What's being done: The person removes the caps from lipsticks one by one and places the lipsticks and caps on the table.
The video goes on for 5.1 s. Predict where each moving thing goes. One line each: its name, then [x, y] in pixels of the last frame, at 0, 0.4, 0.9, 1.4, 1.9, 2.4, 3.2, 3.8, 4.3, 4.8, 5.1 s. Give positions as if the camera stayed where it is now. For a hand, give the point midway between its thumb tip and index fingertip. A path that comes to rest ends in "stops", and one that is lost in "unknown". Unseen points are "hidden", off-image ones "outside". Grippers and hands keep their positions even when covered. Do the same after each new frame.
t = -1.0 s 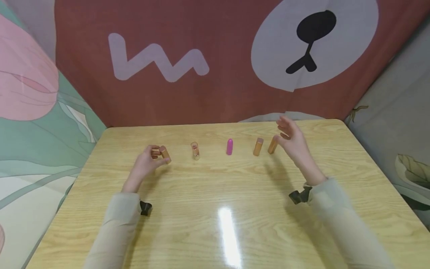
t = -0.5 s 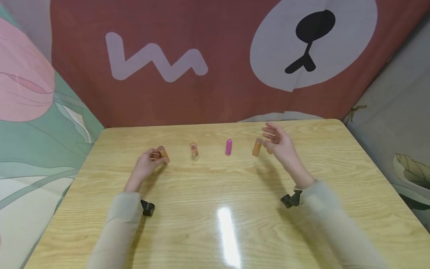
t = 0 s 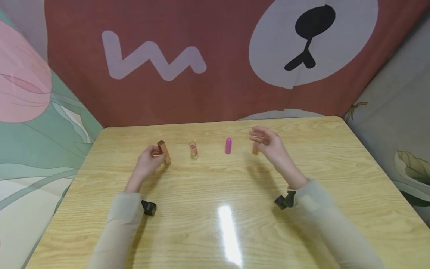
rose-gold lipstick body: [167, 158] [171, 154] [193, 159] [210, 164] [217, 165] [219, 161] [220, 158] [201, 149] [182, 147] [169, 148] [164, 149]
rose-gold lipstick cap: [163, 147] [171, 141] [197, 144] [217, 150] [223, 153] [225, 148] [231, 139] [241, 132] [257, 127] [275, 125] [285, 126]
left hand: [165, 153] [173, 146] [198, 151] [216, 156] [223, 158] [224, 156] [223, 154] [203, 143] [185, 141] [171, 144] [166, 147]
right hand: [254, 136] [247, 140] [231, 143] [222, 149] [226, 151] [227, 146] [234, 138] [245, 128] [259, 124] [275, 122] [286, 123]

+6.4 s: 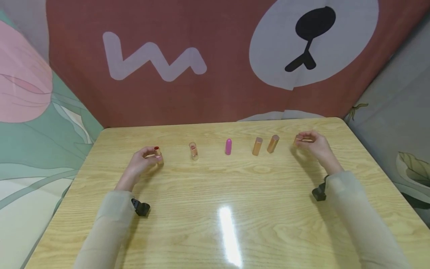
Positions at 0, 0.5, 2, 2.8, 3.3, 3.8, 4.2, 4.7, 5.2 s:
left hand: [161, 154] [162, 155] [159, 154] [156, 137] [183, 143] [192, 146] stops
right hand: [299, 138] [301, 142] [298, 147] [298, 147] [298, 148] [298, 148] [298, 148] [298, 148] [310, 138]

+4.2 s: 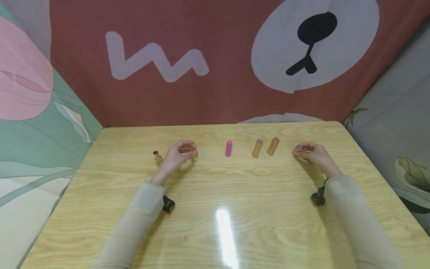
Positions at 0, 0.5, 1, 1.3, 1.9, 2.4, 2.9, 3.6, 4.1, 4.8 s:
gold lipstick body with red tip: [195, 155] [196, 156] [197, 156] [202, 157] [212, 162] [218, 163] [218, 163] [217, 158] [213, 156] [213, 154]
clear peach lipstick cap: [193, 148] [194, 148] [194, 150] [199, 149] [208, 153] [213, 153] [214, 153] [212, 150] [208, 148] [207, 148]
left hand: [196, 148] [196, 148] [195, 145] [200, 145] [209, 149] [214, 149] [216, 149] [213, 146] [208, 145] [207, 144]
right hand: [298, 150] [298, 151] [310, 141] [297, 131] [238, 155] [222, 161] [220, 163] [218, 158] [216, 156] [215, 156]

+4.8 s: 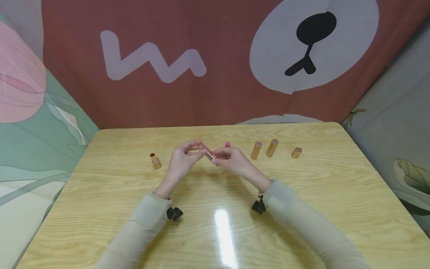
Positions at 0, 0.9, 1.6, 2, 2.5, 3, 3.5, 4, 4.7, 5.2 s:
gold lipstick body with red tip: [211, 156] [215, 157] [231, 145] [251, 137] [278, 128] [293, 127] [304, 131] [309, 138] [310, 147] [310, 150]
clear peach lipstick cap: [205, 149] [194, 145] [183, 144] [168, 145] [141, 146] [131, 155] [136, 162] [140, 166] stops
left hand: [205, 146] [192, 139] [184, 139] [168, 140] [139, 141] [130, 149] [136, 157] [139, 159] [142, 160] [144, 162]
right hand: [213, 158] [218, 162] [231, 148] [251, 139] [277, 131] [292, 128] [303, 131] [308, 138] [309, 146] [310, 150]

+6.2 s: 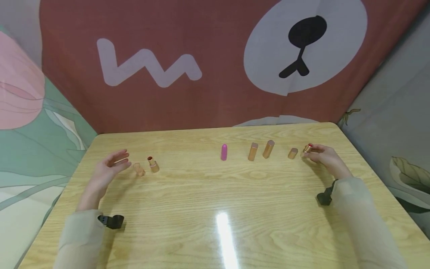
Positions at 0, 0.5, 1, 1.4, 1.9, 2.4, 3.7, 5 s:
left hand: [130, 154] [138, 135] [195, 140] [215, 144] [224, 145] [228, 148] [227, 151] [221, 153]
right hand: [306, 151] [307, 151] [307, 151] [306, 152] [306, 151] [305, 151] [307, 151] [267, 142]

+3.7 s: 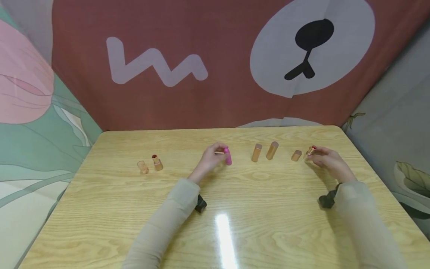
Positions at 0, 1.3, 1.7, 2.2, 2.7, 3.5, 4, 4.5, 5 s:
pink lipstick body: [229, 161] [227, 160] [222, 158] [228, 158] [227, 159] [229, 161] [230, 159] [241, 154] [261, 145]
pink lipstick cap: [227, 152] [221, 151] [213, 149] [219, 150] [219, 150] [216, 150] [211, 151] [199, 150] [190, 154]
left hand: [230, 151] [225, 154] [217, 150] [224, 150] [224, 151] [221, 150] [216, 150] [203, 150] [194, 153]
right hand: [310, 153] [271, 144] [248, 149] [232, 155] [227, 158] [232, 164] [233, 160] [243, 153] [263, 143]

